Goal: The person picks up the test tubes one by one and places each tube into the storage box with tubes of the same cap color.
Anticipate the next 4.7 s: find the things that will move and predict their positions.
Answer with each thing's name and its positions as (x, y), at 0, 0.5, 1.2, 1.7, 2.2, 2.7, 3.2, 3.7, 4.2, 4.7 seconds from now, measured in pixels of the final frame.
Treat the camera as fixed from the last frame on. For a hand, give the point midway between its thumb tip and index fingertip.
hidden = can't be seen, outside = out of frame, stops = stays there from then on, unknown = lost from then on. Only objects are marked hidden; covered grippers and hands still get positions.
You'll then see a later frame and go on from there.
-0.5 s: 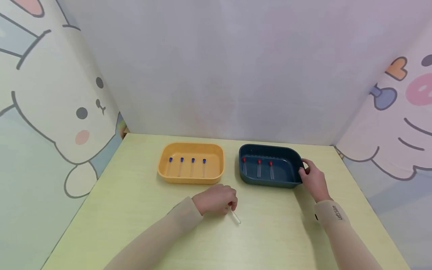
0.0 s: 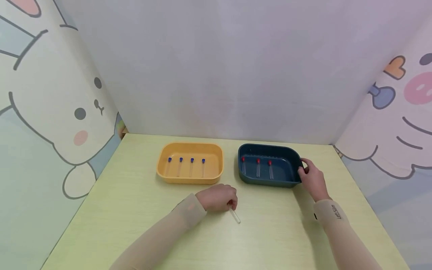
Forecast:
clear test tube with red cap: (234, 214) (235, 212) (236, 214) (242, 216) (248, 211) (258, 193) (266, 175) (273, 168) (284, 165) (286, 168)
left hand: (232, 212) (237, 209) (237, 214) (246, 221) (252, 215) (263, 194) (271, 177) (278, 169) (288, 166) (290, 168)

